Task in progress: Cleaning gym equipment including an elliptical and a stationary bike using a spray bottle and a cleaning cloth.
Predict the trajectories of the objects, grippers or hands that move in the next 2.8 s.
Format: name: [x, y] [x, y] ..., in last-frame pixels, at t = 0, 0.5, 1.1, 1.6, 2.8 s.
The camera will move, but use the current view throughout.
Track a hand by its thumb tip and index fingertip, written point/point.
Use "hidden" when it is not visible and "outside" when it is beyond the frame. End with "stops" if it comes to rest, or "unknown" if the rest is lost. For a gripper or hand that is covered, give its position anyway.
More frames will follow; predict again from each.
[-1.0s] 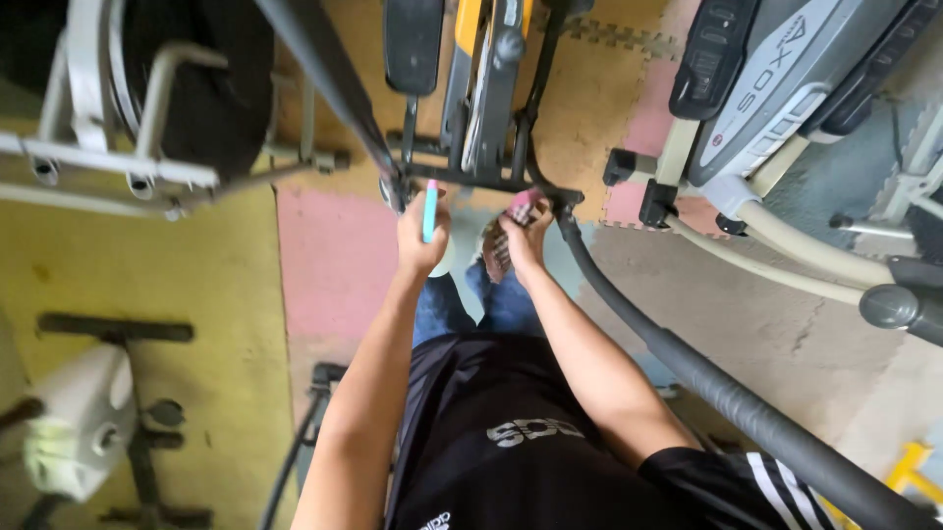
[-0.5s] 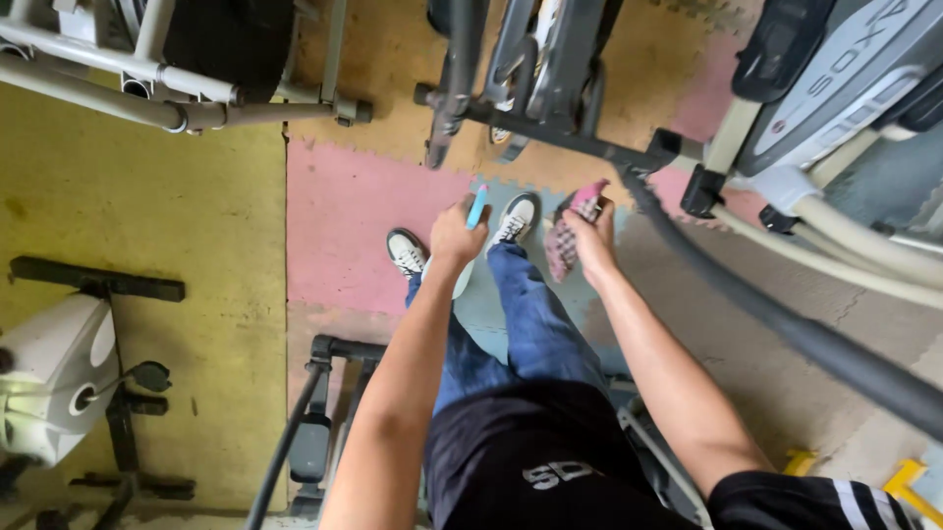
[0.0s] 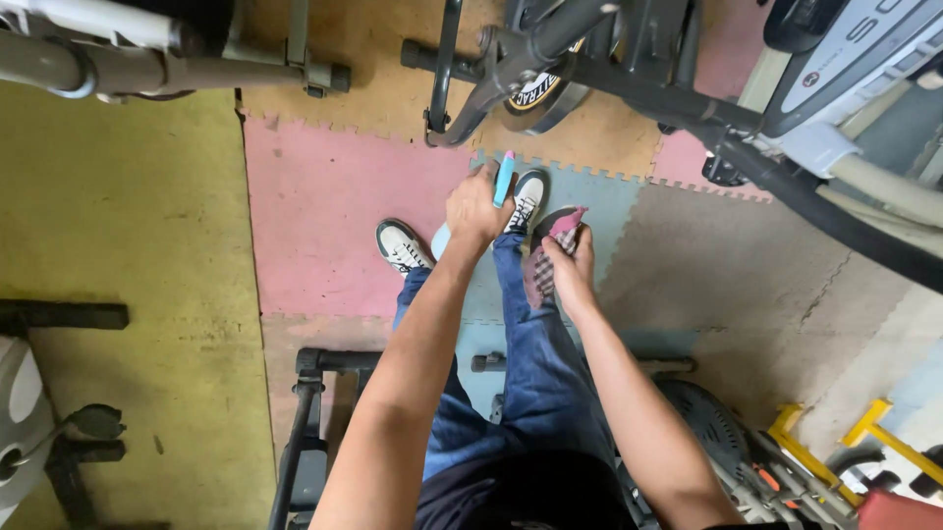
white spray bottle with blue and pink nozzle: [474, 213] [401, 237] [390, 193] stops
pink checkered cleaning cloth: [550, 255] [437, 238] [383, 203] [435, 215] [550, 95]
left hand: [513, 183]/[498, 176] [429, 244]/[412, 199] [380, 266]/[359, 240] [411, 232]/[392, 218] [578, 135]/[556, 101]
right hand: [548, 237]/[561, 224] [420, 225]/[426, 215] [389, 216]/[389, 197] [430, 210]/[431, 193] [634, 81]/[603, 69]

